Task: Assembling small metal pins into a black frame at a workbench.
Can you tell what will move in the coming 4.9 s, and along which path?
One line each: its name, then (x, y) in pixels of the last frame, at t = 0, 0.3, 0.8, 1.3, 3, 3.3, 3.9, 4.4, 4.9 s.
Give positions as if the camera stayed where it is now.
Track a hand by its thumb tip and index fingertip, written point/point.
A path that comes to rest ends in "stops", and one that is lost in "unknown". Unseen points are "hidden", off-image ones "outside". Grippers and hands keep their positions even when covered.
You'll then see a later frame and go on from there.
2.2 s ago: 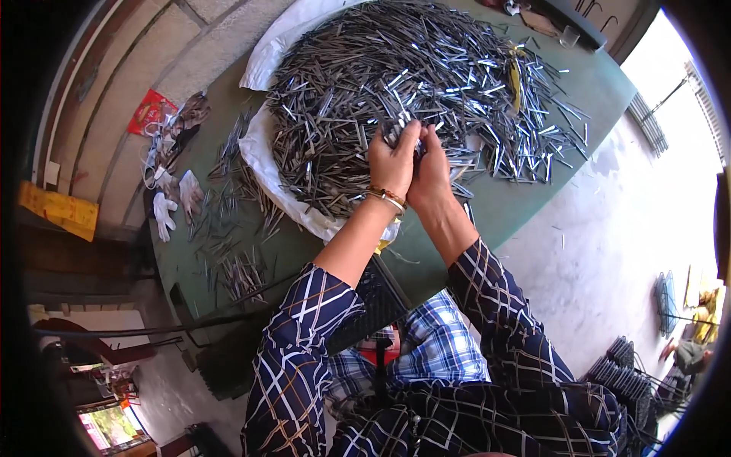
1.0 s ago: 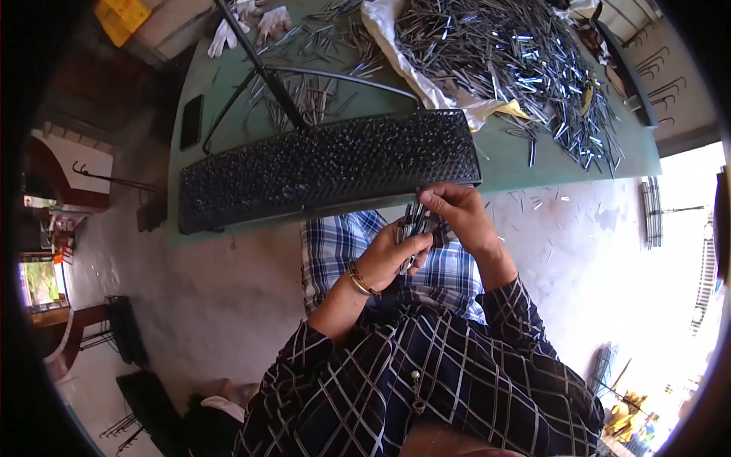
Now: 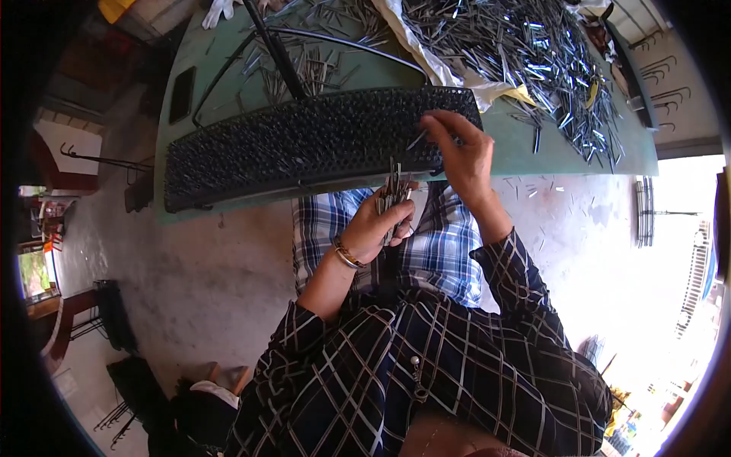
bundle of metal pins: (393, 200) (394, 204) (406, 209) (404, 207) (409, 211) (406, 212) (415, 215) stops
left hand: (409, 205)/(416, 188) (413, 213)/(417, 192) (423, 222)/(429, 199) (421, 215)/(427, 195) (424, 218)/(433, 204) (422, 217)/(431, 204) (431, 222)/(437, 213) (434, 215)/(442, 208) (426, 214)/(433, 210)
right hand: (430, 125)/(429, 118) (407, 147)/(404, 135) (416, 161)/(417, 162) (428, 136)/(427, 127) (437, 137)/(434, 126) (429, 146)/(427, 134) (430, 186)/(426, 187) (457, 134)/(459, 121) (437, 149)/(434, 134)

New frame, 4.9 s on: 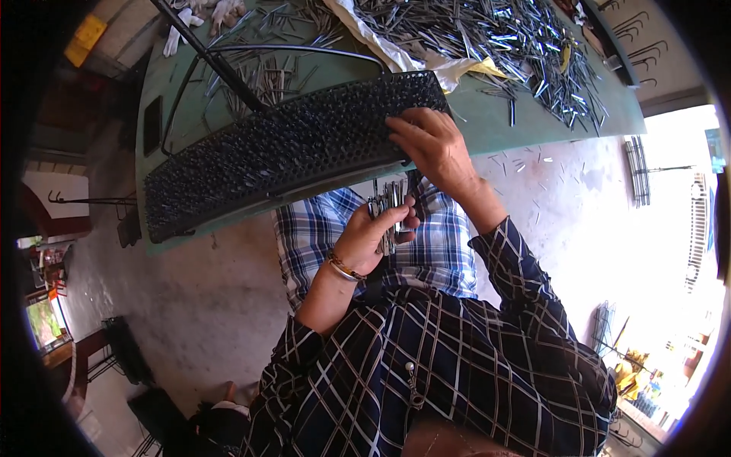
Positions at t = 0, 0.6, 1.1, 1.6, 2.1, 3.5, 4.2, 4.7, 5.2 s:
bundle of metal pins: (387, 206) (386, 203) (381, 198) (386, 203) (388, 204) (397, 200) (401, 202) (407, 210) (403, 204)
left hand: (401, 208)/(410, 202) (403, 201)/(410, 190) (400, 191)/(405, 184) (406, 198)/(409, 195) (408, 199)/(409, 196) (417, 198)/(425, 194) (420, 204)/(427, 201) (422, 212)/(431, 211) (421, 199)/(430, 200)
right hand: (403, 138)/(397, 123) (410, 176)/(407, 176) (416, 168)/(412, 168) (432, 118)/(429, 109) (421, 131)/(418, 119) (448, 115)/(445, 100) (444, 116)/(439, 106) (440, 124)/(435, 114) (422, 173)/(421, 169)

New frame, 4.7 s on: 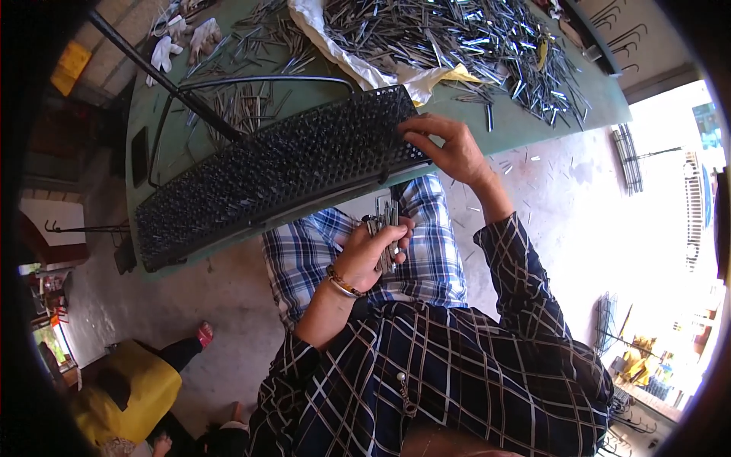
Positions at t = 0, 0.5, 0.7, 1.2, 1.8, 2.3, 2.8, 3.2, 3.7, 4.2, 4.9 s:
bundle of metal pins: (385, 227) (380, 222) (383, 222) (379, 218) (387, 223) (388, 224) (389, 226) (390, 223) (386, 215) stops
small metal pin: hidden hidden (388, 204) (412, 172) hidden hidden hidden hidden hidden hidden hidden
left hand: (400, 228)/(409, 226) (397, 216)/(406, 215) (399, 218)/(409, 217) (395, 210)/(403, 208) (401, 219)/(409, 218) (402, 221)/(408, 220) (403, 223)/(411, 221) (403, 221)/(413, 220) (403, 218)/(412, 213) (401, 213)/(411, 212) (398, 211)/(402, 216)
right hand: (411, 138)/(406, 128) (396, 190)/(395, 186) (394, 198)/(392, 198) (428, 152)/(424, 145) (427, 123)/(424, 108) (426, 125)/(424, 110) (422, 131)/(421, 119) (424, 130)/(423, 118) (405, 180)/(406, 173) (405, 182)/(400, 185) (414, 168)/(406, 170)

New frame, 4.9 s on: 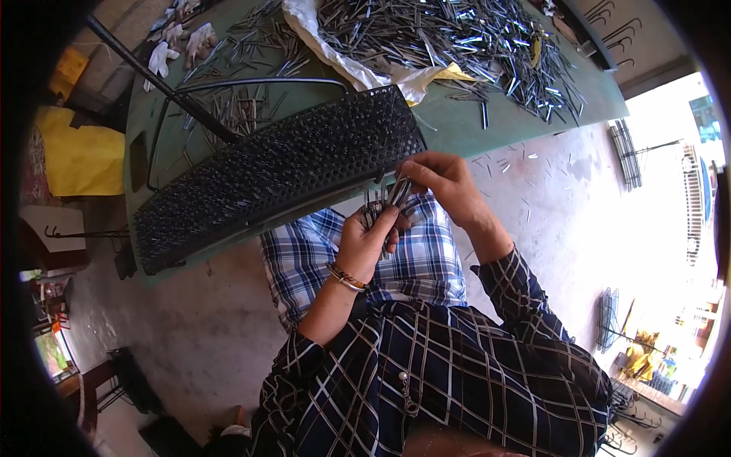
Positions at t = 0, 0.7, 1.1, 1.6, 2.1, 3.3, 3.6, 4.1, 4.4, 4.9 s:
small metal pin: (401, 190) (406, 148) hidden hidden hidden hidden hidden hidden hidden hidden
small metal pin: hidden hidden (393, 195) (415, 140) hidden hidden hidden hidden hidden hidden
small metal pin: hidden hidden hidden hidden hidden hidden hidden hidden (395, 196) (410, 139)
left hand: (393, 210)/(398, 215) (385, 207)/(396, 207) (388, 204)/(399, 207) (391, 203)/(400, 207) (391, 207)/(400, 212) (391, 213)/(401, 217) (393, 214)/(402, 217) (392, 214)/(402, 215) (389, 203)/(400, 204) (391, 193)/(402, 196)
right hand: (408, 167)/(400, 169) (413, 135)/(412, 123) (396, 178)/(393, 172) (430, 123)/(426, 119) (406, 135)/(403, 124) (408, 138)/(403, 129) (400, 146)/(396, 135) (399, 151)/(393, 139) (402, 183)/(397, 179) (417, 133)/(416, 124)

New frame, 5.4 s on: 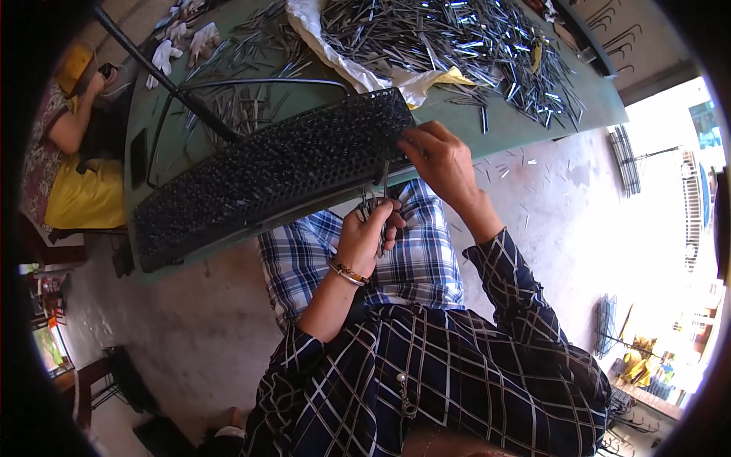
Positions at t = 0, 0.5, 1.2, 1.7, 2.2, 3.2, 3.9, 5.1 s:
bundle of metal pins: (375, 209) (395, 222) (397, 232) (387, 216) (389, 218) (385, 221) (345, 234) (301, 244)
small metal pin: hidden hidden hidden (401, 202) (422, 132) hidden hidden hidden
left hand: (388, 202)/(397, 207) (412, 219)/(421, 217) (409, 223)/(423, 225) (402, 213)/(413, 210) (402, 218)/(412, 214) (399, 220)/(410, 218) (358, 221)/(371, 217) (312, 235)/(325, 232)
right hand: (409, 142)/(409, 131) (436, 129)/(438, 114) (417, 138)/(417, 127) (405, 191)/(405, 191) (432, 124)/(430, 116) (424, 142)/(420, 132) (361, 194)/(361, 194) (244, 204)/(241, 196)

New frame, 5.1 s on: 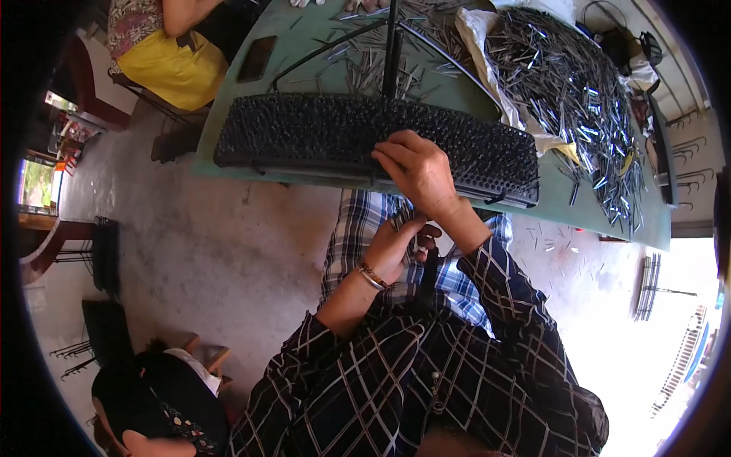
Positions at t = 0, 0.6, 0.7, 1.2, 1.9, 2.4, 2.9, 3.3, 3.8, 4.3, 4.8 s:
bundle of metal pins: (405, 221) (406, 229) (406, 229) (408, 232) (408, 229) (405, 234) (413, 230) (421, 216) (429, 229) (426, 224) (427, 222)
left hand: (422, 217)/(432, 221) (423, 217)/(429, 230) (424, 220)/(429, 228) (426, 225)/(428, 228) (429, 223)/(430, 236) (431, 229)/(429, 234) (439, 228)/(434, 242) (440, 218)/(437, 230) (449, 237)/(444, 247) (440, 229)/(441, 243) (442, 229)/(445, 237)
right hand: (382, 158)/(384, 148) (376, 161)/(383, 161) (374, 161)/(384, 163) (376, 163)/(383, 163) (400, 194)/(402, 187) (401, 216)/(402, 207) (416, 215)/(417, 205) (437, 203)/(439, 193) (444, 224)/(445, 220) (446, 214)/(438, 217) (457, 208)/(449, 210)

